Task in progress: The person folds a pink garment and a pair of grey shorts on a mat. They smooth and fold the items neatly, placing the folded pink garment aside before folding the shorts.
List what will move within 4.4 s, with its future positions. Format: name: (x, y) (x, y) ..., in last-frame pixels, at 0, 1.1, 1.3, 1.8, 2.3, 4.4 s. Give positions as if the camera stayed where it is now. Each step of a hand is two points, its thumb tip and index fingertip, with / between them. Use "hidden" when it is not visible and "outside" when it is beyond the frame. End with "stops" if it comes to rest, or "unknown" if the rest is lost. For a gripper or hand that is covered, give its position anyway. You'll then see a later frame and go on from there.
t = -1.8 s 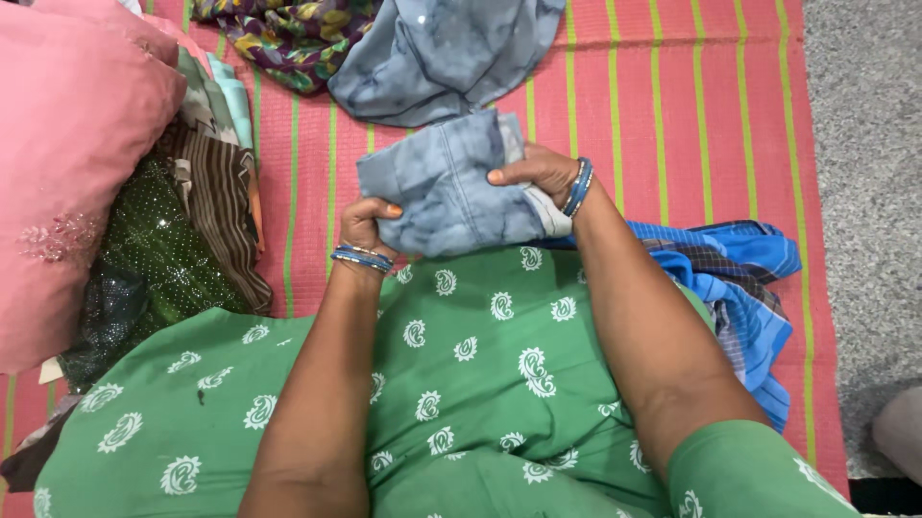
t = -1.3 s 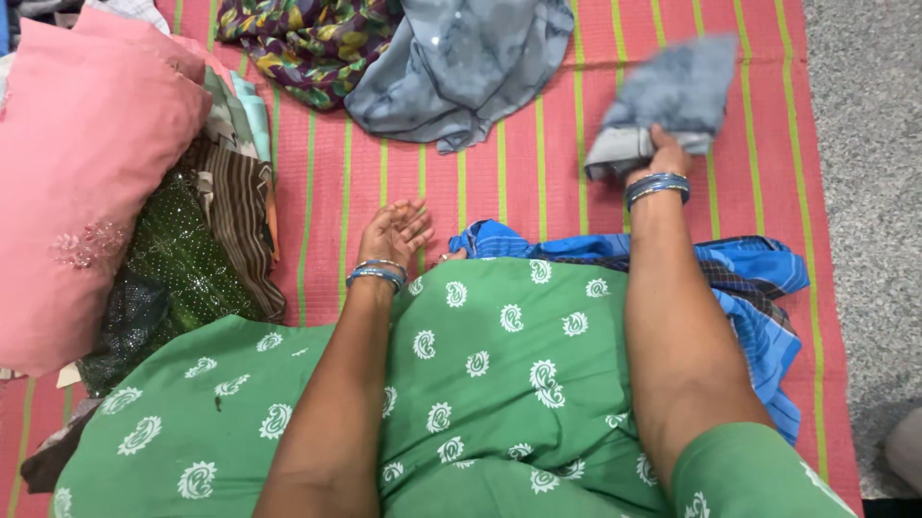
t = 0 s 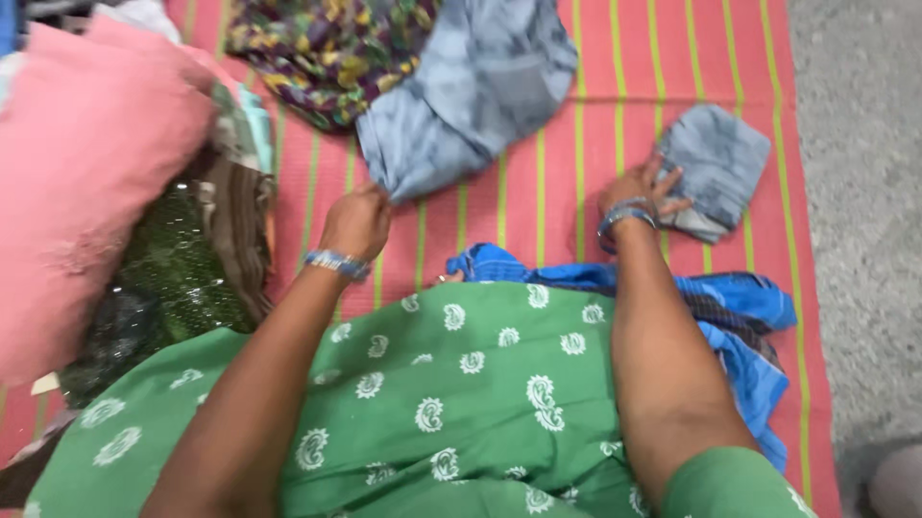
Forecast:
small folded grey-blue garment: (710, 171) (677, 280) stops
large grey-blue tie-dye cloth: (468, 94) (455, 304) (463, 249) (400, 241) (390, 227) (279, 236)
left hand: (390, 204)/(387, 201) (447, 500)/(460, 502) (319, 381)/(338, 373) (249, 351)/(250, 320) (407, 377)/(390, 318) (31, 319)/(15, 298)
right hand: (616, 187)/(644, 163) (425, 255)/(435, 208) (468, 129)/(484, 81) (534, 207)/(535, 185) (467, 314)/(438, 291) unknown

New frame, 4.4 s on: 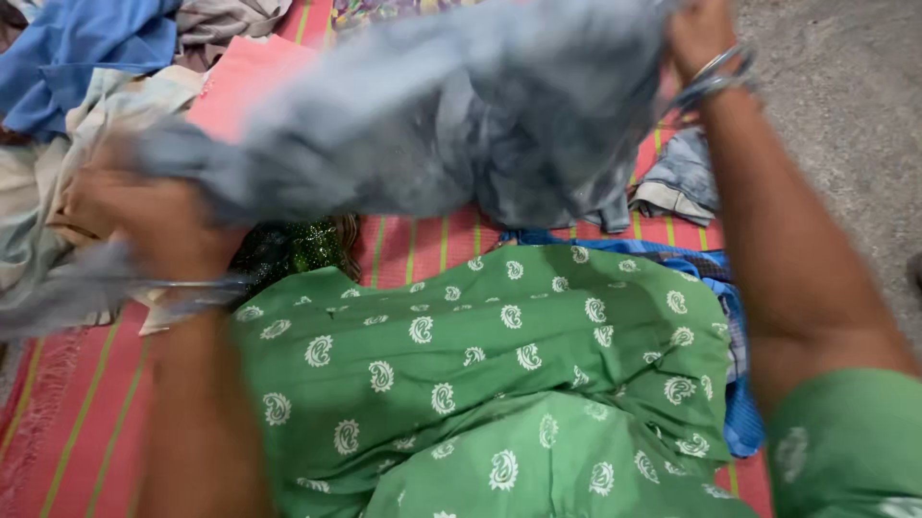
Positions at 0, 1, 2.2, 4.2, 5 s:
large grey-blue tie-dye cloth: (447, 122) (526, 178) (522, 169) (528, 169) (528, 185)
left hand: (235, 189)/(228, 172) (414, 214)/(417, 213) (475, 261)/(486, 252) (508, 304)/(492, 225) (353, 252)/(344, 227)

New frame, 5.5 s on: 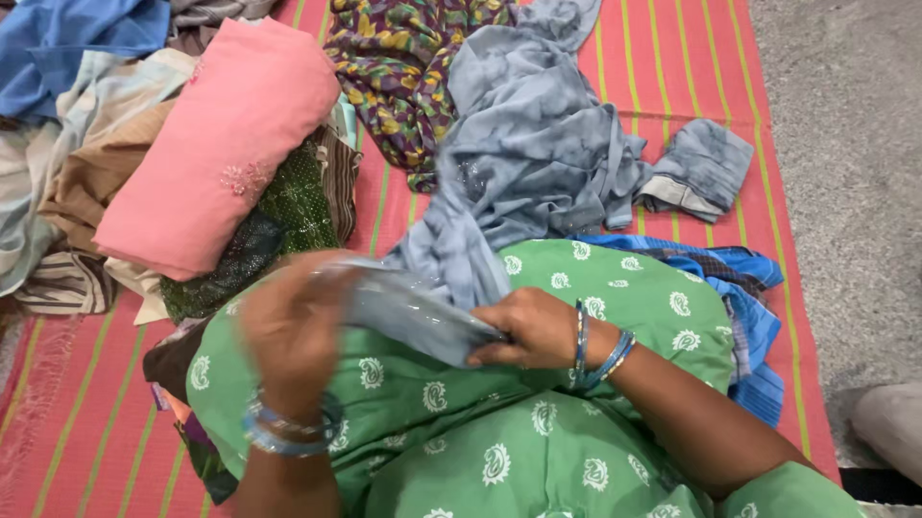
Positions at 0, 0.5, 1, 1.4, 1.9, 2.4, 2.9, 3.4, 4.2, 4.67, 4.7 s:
large grey-blue tie-dye cloth: (511, 173) (516, 163) (511, 192) (528, 171) (468, 238) (481, 167) (532, 161) (500, 193) (490, 192) (492, 184) (492, 184)
left hand: (345, 271)/(344, 256) (486, 336)/(466, 242) (171, 199)/(150, 210) (458, 268)/(461, 240) (102, 222)/(53, 196) (184, 179)/(146, 157) (457, 270)/(470, 228) (216, 231)/(215, 229) (300, 236)/(261, 215) (382, 243)/(380, 223) (371, 242)/(369, 222)
right hand: (479, 359)/(489, 335) (480, 311)/(495, 297) (530, 267)/(539, 249) (505, 268)/(503, 247) (566, 210)/(560, 198) (654, 31)/(666, 1) (497, 265)/(492, 240) (539, 251)/(541, 211) (587, 114)/(572, 104) (495, 242)/(489, 219) (507, 234)/(501, 207)

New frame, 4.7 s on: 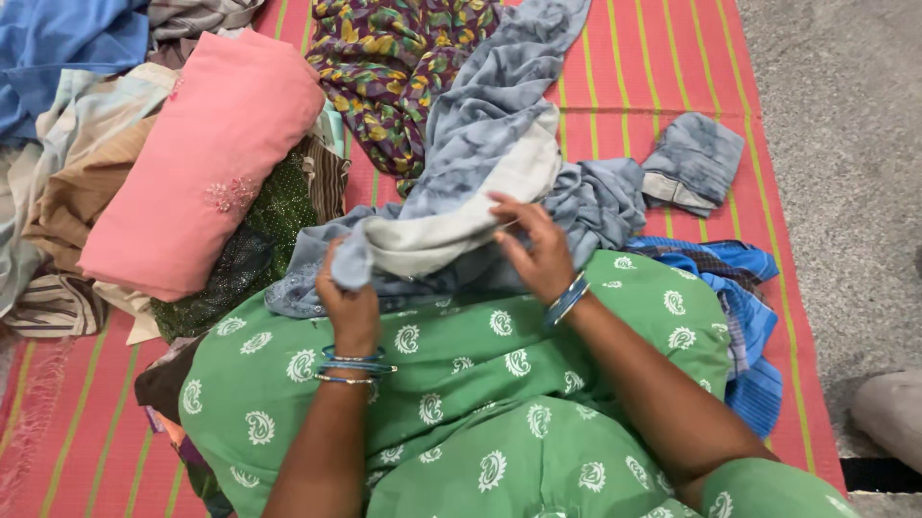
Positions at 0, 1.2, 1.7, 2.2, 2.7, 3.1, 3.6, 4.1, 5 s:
large grey-blue tie-dye cloth: (483, 187) (486, 186) (495, 209) (475, 206) (476, 194) (484, 238) (447, 224) (462, 214) (437, 209)
left hand: (362, 251)/(359, 231) (434, 275)/(426, 244) (365, 237)/(347, 221) (198, 126)/(203, 113) (352, 230)/(356, 206) (542, 426)/(537, 410) (383, 290)/(352, 241) (436, 224)/(428, 218) (368, 267)/(382, 248)
right hand: (500, 237)/(493, 210) (478, 287)/(482, 284) (702, 350)/(687, 349) (660, 284)/(656, 254) (691, 195)/(692, 181) (642, 163)/(639, 155) (403, 476)/(377, 506) (427, 495)/(395, 488) (515, 236)/(506, 227)

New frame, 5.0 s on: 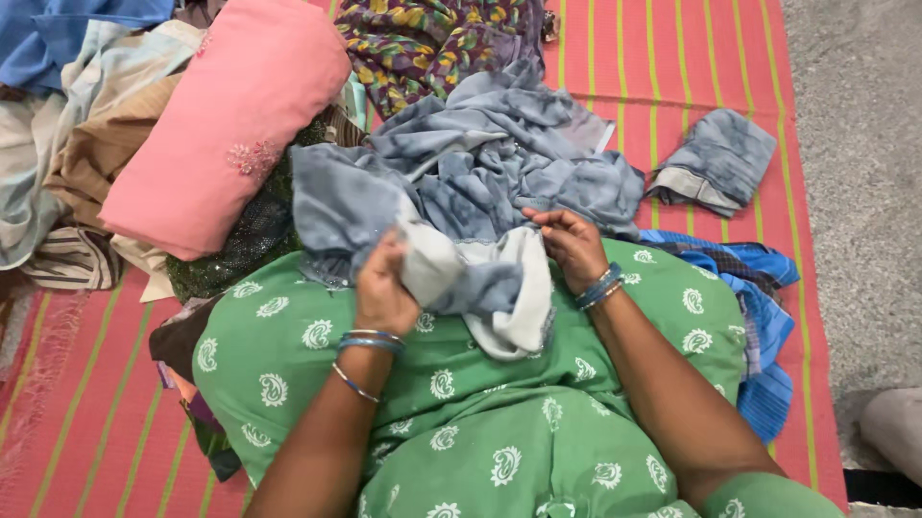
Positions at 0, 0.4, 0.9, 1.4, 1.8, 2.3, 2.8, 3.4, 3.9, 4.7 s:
large grey-blue tie-dye cloth: (468, 194) (470, 192) (479, 182) (483, 187) (484, 184) (487, 175) (485, 184) (475, 179) (469, 188) (478, 180)
left hand: (396, 247)/(410, 229) (511, 333)/(509, 320) (462, 255)/(473, 240) (449, 216)/(450, 203) (445, 214)/(441, 204) (443, 230)/(446, 212) (444, 247)/(446, 237) (474, 271)/(474, 261) (467, 232)/(472, 211) (470, 241)/(473, 214)
right hand: (543, 228)/(534, 219) (497, 271)/(486, 261) (512, 290)/(500, 282) (462, 286)/(469, 253) (493, 237)/(488, 233) (499, 236)/(495, 231) (654, 165)/(667, 156) (509, 221)/(519, 190) (511, 221)/(519, 196) (501, 242)/(496, 215)

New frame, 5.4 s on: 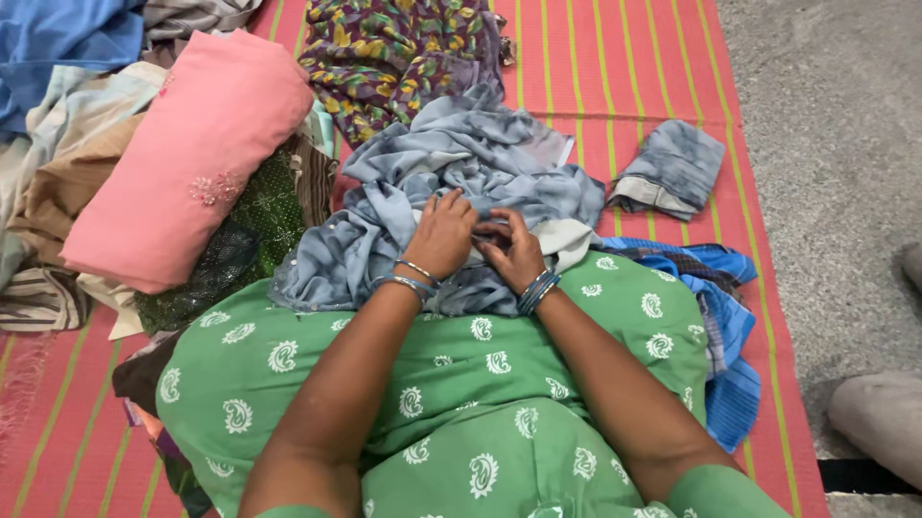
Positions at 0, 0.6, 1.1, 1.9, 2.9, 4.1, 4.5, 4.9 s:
large grey-blue tie-dye cloth: (447, 194) (490, 200) (490, 170) (447, 209) (438, 200) (421, 216) (423, 219) (418, 201)
left hand: (469, 229)/(474, 214) (418, 236)/(410, 226) (361, 148)/(343, 132) (439, 274)/(430, 261) (357, 206)/(351, 197) (288, 218)/(235, 202) (359, 251)/(363, 238) (446, 274)/(442, 263)
right hand: (482, 245)/(489, 216) (734, 112)/(744, 113) (718, 98)/(722, 98) (547, 218)/(540, 212) (470, 255)/(467, 245) (467, 279)/(478, 276) (472, 270)/(479, 269) (455, 286)/(444, 252)

